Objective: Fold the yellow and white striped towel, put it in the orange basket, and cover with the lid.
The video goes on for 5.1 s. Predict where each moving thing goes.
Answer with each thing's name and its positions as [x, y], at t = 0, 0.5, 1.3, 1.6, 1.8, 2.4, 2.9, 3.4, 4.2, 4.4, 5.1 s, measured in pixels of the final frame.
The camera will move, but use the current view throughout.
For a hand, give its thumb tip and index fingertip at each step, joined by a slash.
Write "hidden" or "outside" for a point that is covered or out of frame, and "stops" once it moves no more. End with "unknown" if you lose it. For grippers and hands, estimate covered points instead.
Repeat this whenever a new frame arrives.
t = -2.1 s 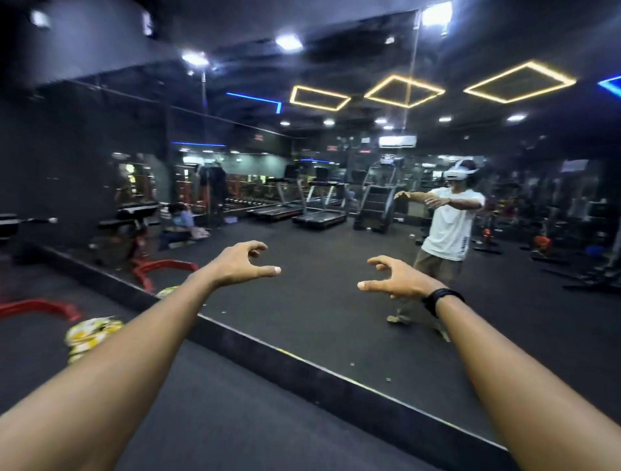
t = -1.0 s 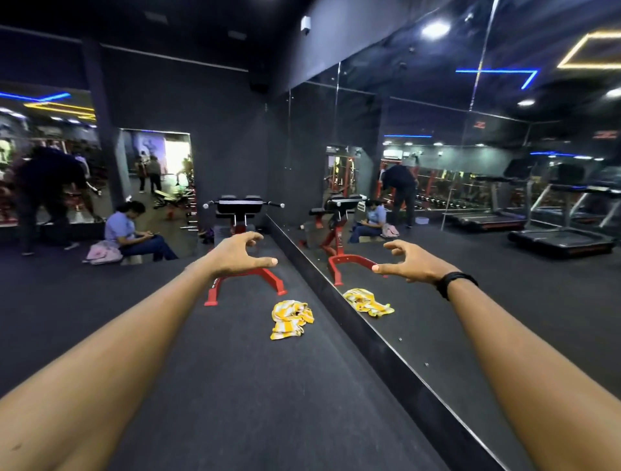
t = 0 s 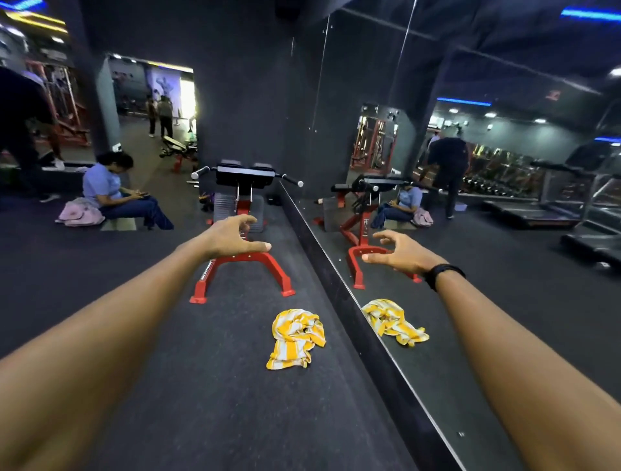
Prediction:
yellow and white striped towel: [296, 337] [296, 337] [296, 337] [296, 337] [296, 337] [295, 334] [314, 266] [351, 218] [342, 256] [298, 298] hidden
left hand: [271, 247]/[257, 220] [293, 213]/[284, 201] [291, 255]/[285, 252] [285, 292]/[281, 290] [284, 315]/[280, 314] [258, 378]/[256, 377] [313, 235]/[310, 234] [346, 173]/[350, 168] [395, 202]/[432, 198] [417, 244]/[466, 241] unknown
right hand: [362, 257]/[373, 236] [342, 219]/[348, 210] [316, 266]/[321, 265] [305, 309]/[309, 309] [304, 339]/[308, 340] [306, 344]/[306, 344] [327, 239]/[329, 242] [378, 177]/[377, 181] [436, 211]/[428, 225] [445, 288]/[426, 296] unknown

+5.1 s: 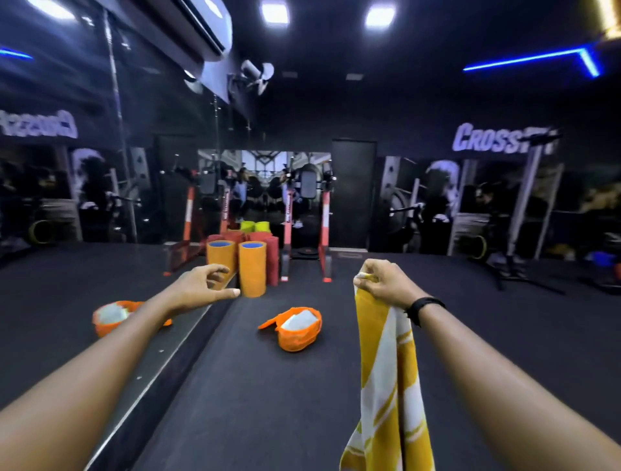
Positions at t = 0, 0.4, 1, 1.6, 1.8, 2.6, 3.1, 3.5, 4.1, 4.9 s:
yellow and white striped towel: [390, 388] [404, 311] [386, 261] [365, 234] [360, 229] [343, 211] [325, 206] [323, 211] [323, 206] [324, 204]
left hand: [250, 293]/[238, 273] [317, 270]/[312, 258] [324, 232]/[319, 227] [322, 215]/[318, 211] [325, 214]/[321, 211] [326, 198]/[325, 200] [296, 187]/[297, 188] [290, 189]/[290, 191] [304, 196]/[303, 198] [306, 201]/[304, 203]
right hand: [359, 278]/[366, 284] [396, 256]/[399, 259] [385, 220]/[391, 222] [362, 209]/[365, 210] [352, 209]/[356, 210] [328, 205]/[327, 205] [322, 215]/[322, 217] [310, 204]/[313, 205] [314, 212]/[316, 211] [308, 198]/[308, 201]

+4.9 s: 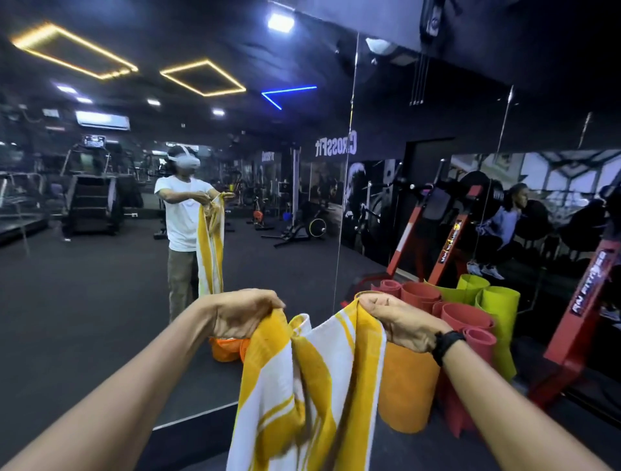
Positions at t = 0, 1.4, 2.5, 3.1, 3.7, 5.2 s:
yellow and white striped towel: [310, 393] [317, 379] [321, 394] [326, 342] [328, 413] [323, 366]
left hand: [293, 311]/[282, 317] [319, 289]/[321, 287] [268, 310]/[264, 310] [283, 301]/[269, 315] [292, 333]/[285, 329] [283, 258]/[267, 250]
right hand: [353, 298]/[353, 312] [327, 322]/[332, 318] [399, 338]/[405, 320] [396, 323]/[396, 328] [398, 358]/[394, 347] [405, 274]/[402, 269]

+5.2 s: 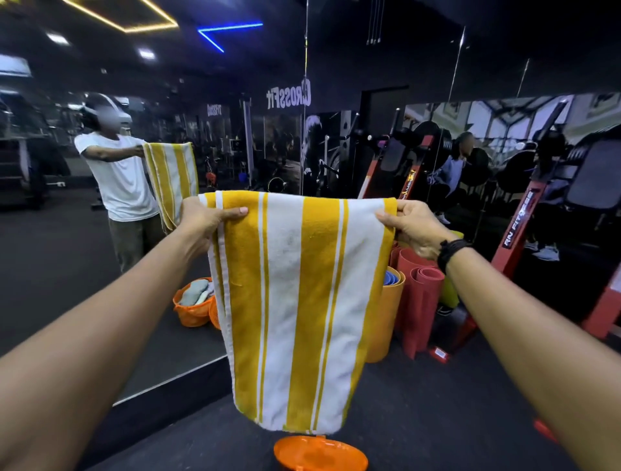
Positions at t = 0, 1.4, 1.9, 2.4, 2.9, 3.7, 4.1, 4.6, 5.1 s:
yellow and white striped towel: [301, 309] [313, 340] [316, 277] [305, 302] [305, 290] [295, 320] [301, 325] [312, 310] [316, 299]
left hand: [249, 206]/[230, 199] [243, 262]/[244, 260] [266, 278]/[263, 265] [245, 249]/[246, 258] [243, 252]/[237, 243] [248, 275]/[241, 264] [243, 283]/[230, 284] [302, 243]/[305, 262] [285, 250]/[296, 238]
right hand: [375, 213]/[372, 209] [378, 253]/[386, 244] [386, 270]/[371, 255] [362, 265]/[355, 258] [362, 255]/[363, 241] [360, 282]/[365, 268] [365, 273]/[374, 269] [300, 263]/[306, 258] [330, 307]/[321, 261]

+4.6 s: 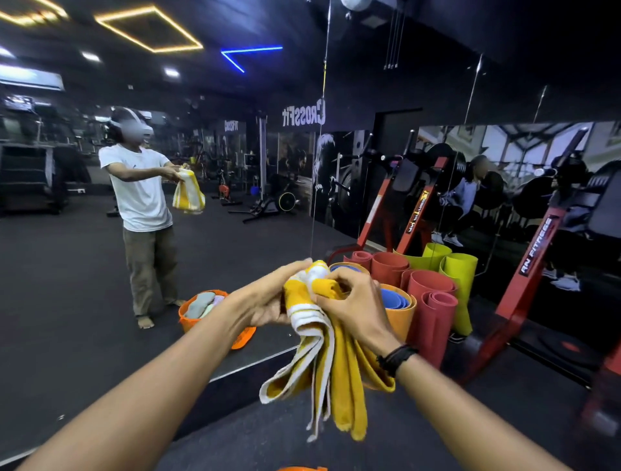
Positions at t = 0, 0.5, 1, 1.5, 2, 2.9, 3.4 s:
yellow and white striped towel: [325, 345] [330, 334] [322, 293] [393, 309] [423, 391] outside outside
left hand: [316, 270]/[318, 291] [299, 279]/[311, 266] [264, 257]/[266, 257] [269, 282]/[260, 258] [293, 364]/[286, 347] outside outside
right hand: [314, 293]/[321, 289] [345, 343]/[336, 291] [374, 286]/[368, 274] [384, 272]/[399, 264] [406, 359]/[423, 350] outside outside

